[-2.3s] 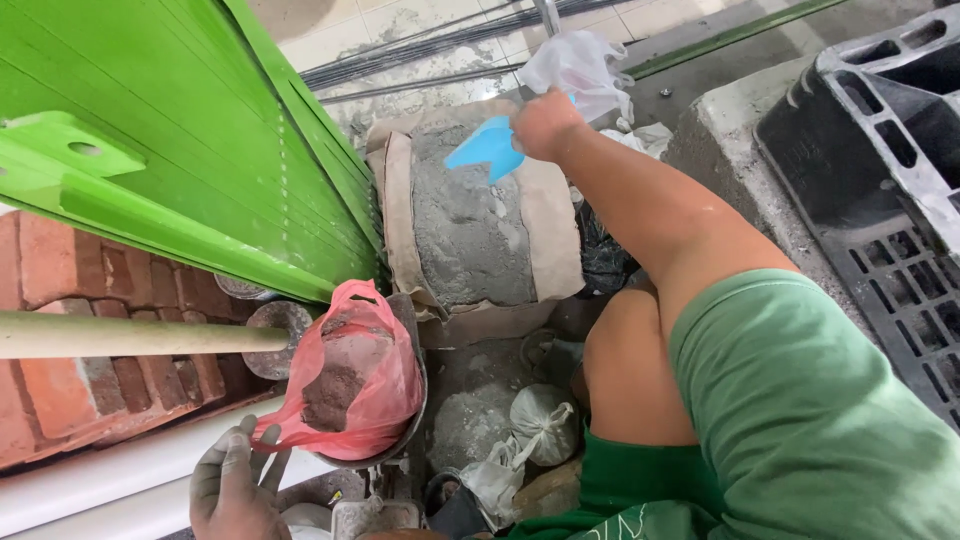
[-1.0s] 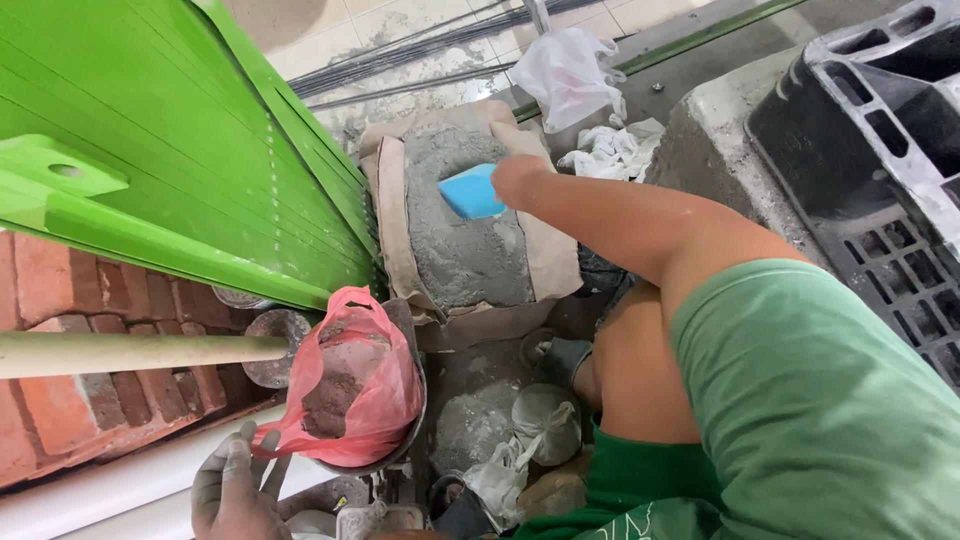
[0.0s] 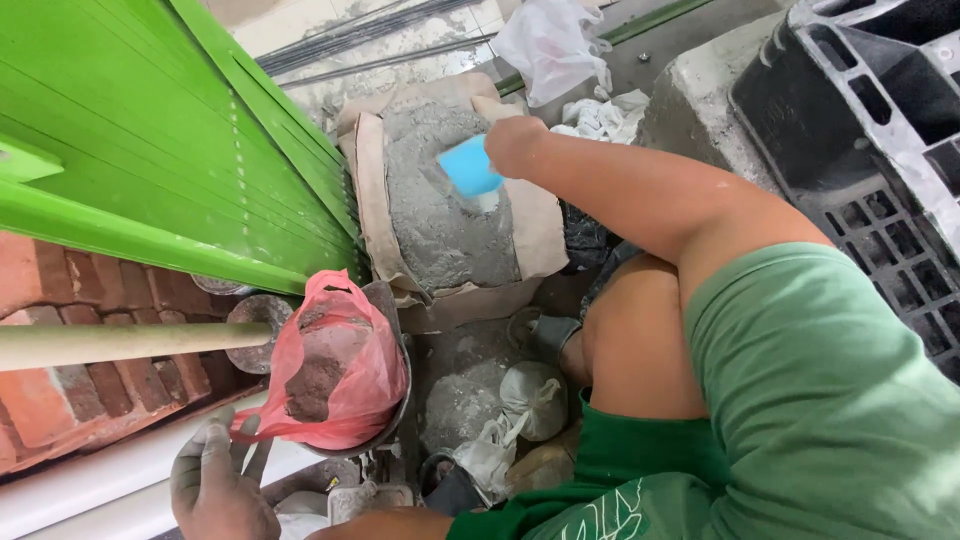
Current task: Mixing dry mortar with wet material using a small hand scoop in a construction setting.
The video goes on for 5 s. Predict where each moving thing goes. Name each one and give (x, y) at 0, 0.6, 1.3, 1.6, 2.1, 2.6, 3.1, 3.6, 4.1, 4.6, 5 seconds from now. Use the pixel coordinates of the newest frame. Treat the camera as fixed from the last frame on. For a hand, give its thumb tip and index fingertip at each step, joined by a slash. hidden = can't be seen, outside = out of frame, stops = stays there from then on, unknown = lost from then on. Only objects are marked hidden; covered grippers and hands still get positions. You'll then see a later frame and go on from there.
blue plastic hand scoop: (471, 166) (474, 186) (421, 201) (431, 205) (434, 212) (447, 129) (410, 151) (408, 117) (396, 154) (400, 115) (403, 144)
right hand: (494, 166)/(513, 169) (498, 170)/(506, 180) (466, 202)/(458, 211) (461, 200)/(459, 202) (454, 205)/(473, 201) (475, 130)/(468, 133) (420, 157)/(438, 159) (436, 121)/(434, 124) (415, 160)/(409, 168) (431, 114)/(427, 121) (406, 145)/(420, 133)

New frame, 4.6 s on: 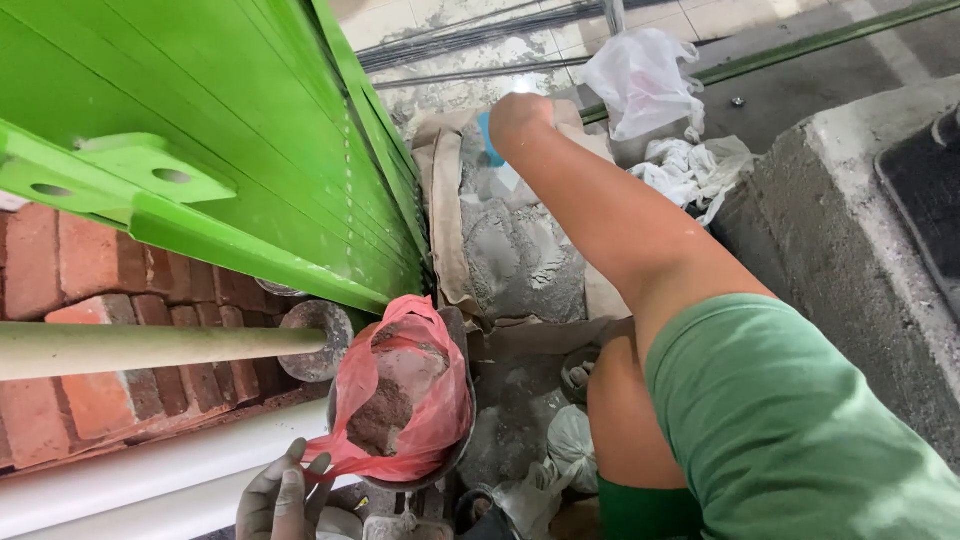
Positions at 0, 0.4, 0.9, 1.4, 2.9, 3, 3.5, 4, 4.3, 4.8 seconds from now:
blue plastic hand scoop: (490, 141) (485, 168) (480, 177) (487, 149) (542, 143) (530, 163) (486, 179) (497, 142) (496, 146) (466, 173)
right hand: (524, 143)/(517, 149) (490, 171)/(503, 159) (492, 166)/(499, 175) (512, 145)/(513, 156) (569, 134)/(570, 140) (546, 152)/(557, 160) (504, 184)/(512, 193) (536, 134)/(531, 143) (526, 140)/(532, 148) (490, 192)/(491, 200)

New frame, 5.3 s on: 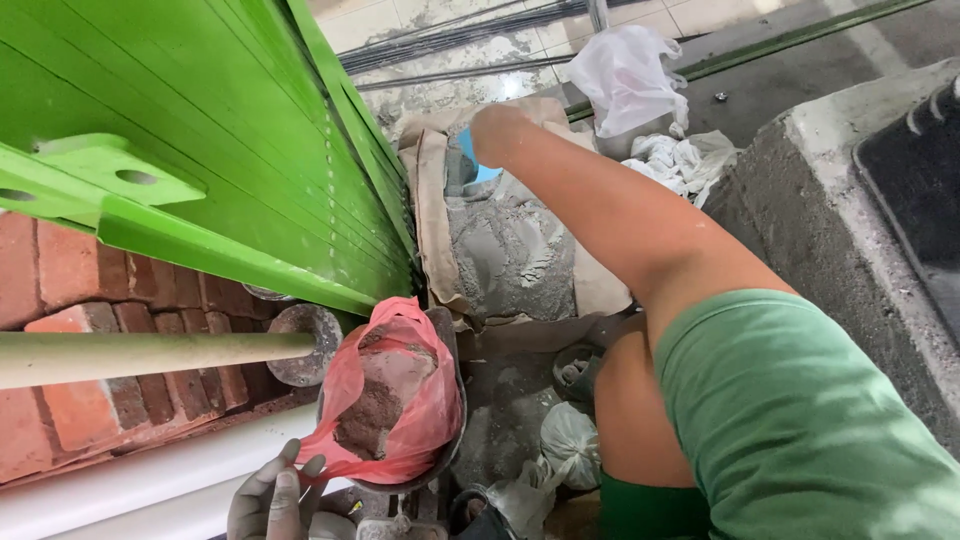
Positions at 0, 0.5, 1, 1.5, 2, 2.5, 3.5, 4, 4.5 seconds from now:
blue plastic hand scoop: (474, 158) (485, 169) (462, 176) (480, 139) (453, 178) (473, 161) (466, 176) (489, 157) (460, 180)
right hand: (500, 147)/(497, 157) (499, 154)/(502, 166) (489, 178)/(495, 188) (511, 130)/(507, 141) (475, 190)/(475, 199) (493, 148)/(490, 157) (497, 189)/(496, 200) (505, 148)/(517, 156) (485, 185)/(491, 195)

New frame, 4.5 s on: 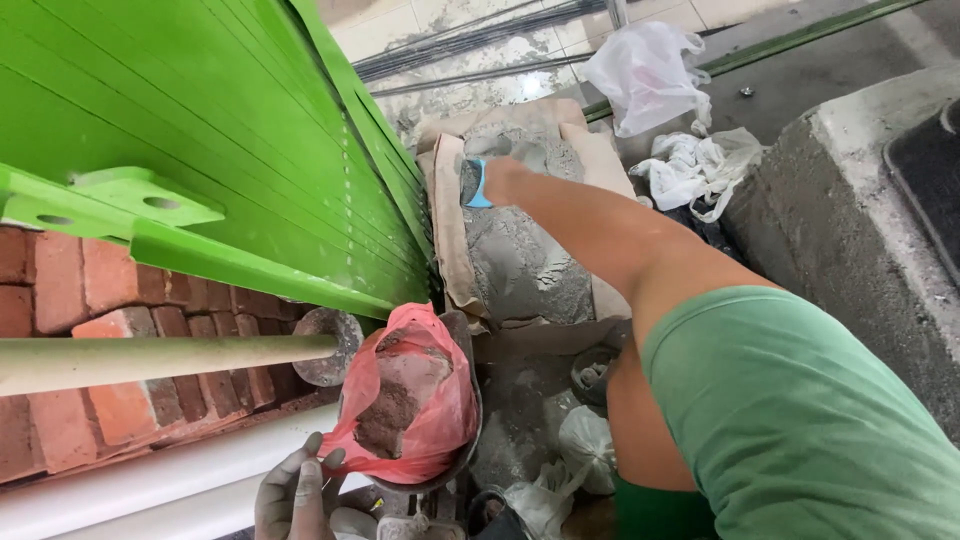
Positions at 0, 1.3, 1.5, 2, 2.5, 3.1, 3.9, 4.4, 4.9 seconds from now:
blue plastic hand scoop: (475, 181) (497, 198) (509, 171) (471, 212) (491, 192) (488, 195) (519, 177) (495, 220) (509, 207)
right hand: (500, 186)/(506, 196) (508, 179)/(513, 189) (533, 148)/(531, 160) (482, 215)/(496, 223) (516, 167)/(487, 152) (495, 189)/(510, 192) (537, 155)/(541, 161) (493, 214)/(511, 218) (521, 191)/(514, 171)

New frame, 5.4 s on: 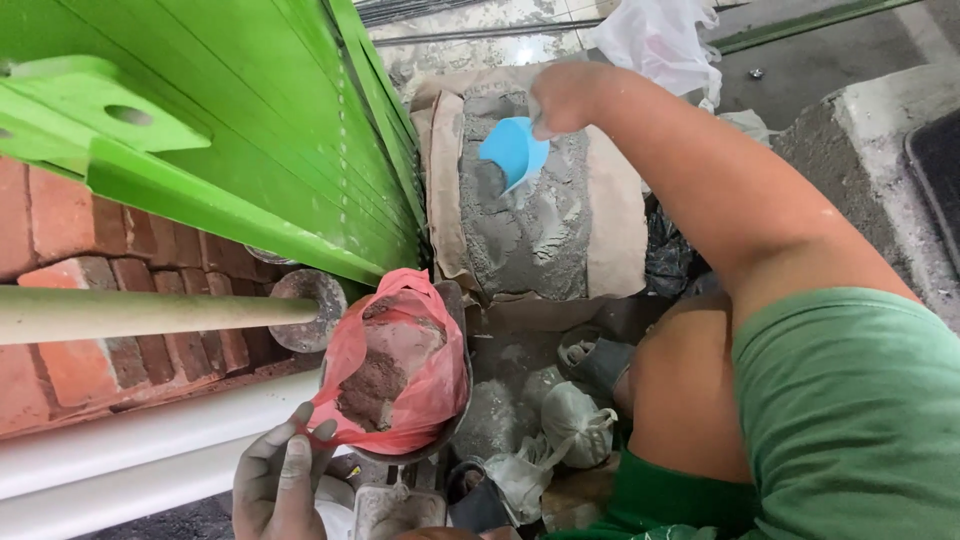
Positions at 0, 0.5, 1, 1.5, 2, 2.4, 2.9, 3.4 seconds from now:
blue plastic hand scoop: (511, 152) (506, 178) (467, 204) (494, 182) (500, 147) (463, 169) (494, 135) (501, 133)
left hand: (296, 442)/(296, 432) (294, 447)/(294, 435) (298, 442)/(297, 429) (299, 445)/(299, 433) (297, 442)/(296, 431) (298, 436)/(298, 426) (298, 441)/(301, 422) (300, 427)/(301, 406)
right hand: (544, 133)/(561, 112) (528, 162)/(544, 159) (479, 196)/(489, 202) (513, 153)/(515, 160) (519, 142)/(532, 135) (475, 173)/(482, 183) (509, 105)/(512, 109) (524, 122)/(529, 113)

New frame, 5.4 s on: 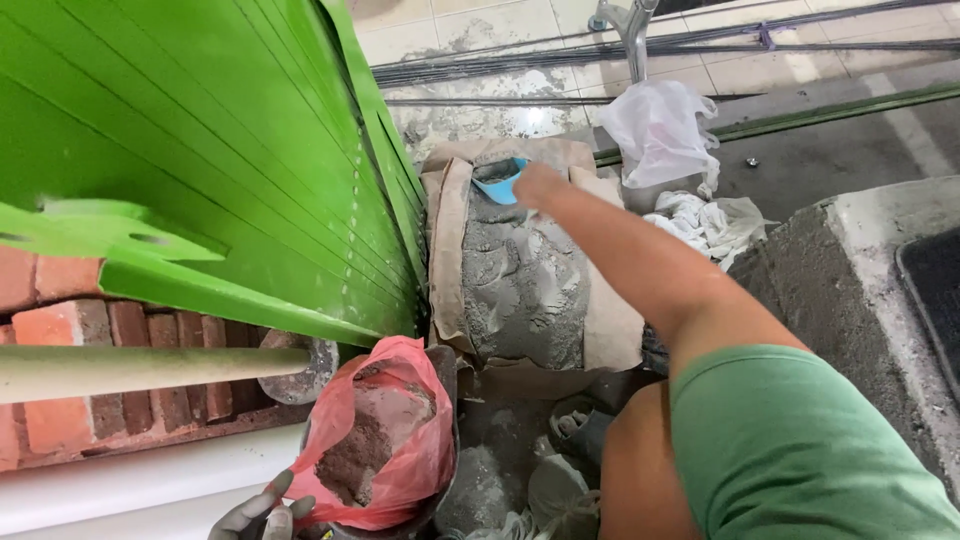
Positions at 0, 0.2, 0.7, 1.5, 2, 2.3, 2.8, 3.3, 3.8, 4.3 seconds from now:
blue plastic hand scoop: (499, 180) (519, 193) (517, 173) (492, 190) (498, 181) (496, 180) (504, 186) (498, 178) (507, 175) (498, 182)
right hand: (534, 215)/(545, 206) (529, 171)/(532, 156) (550, 164)/(542, 159) (545, 209)/(531, 194) (555, 209)/(532, 187) (545, 222)/(517, 182) (552, 217)/(534, 193) (546, 222)/(522, 176) (554, 202)/(543, 200) (545, 217)/(521, 183)

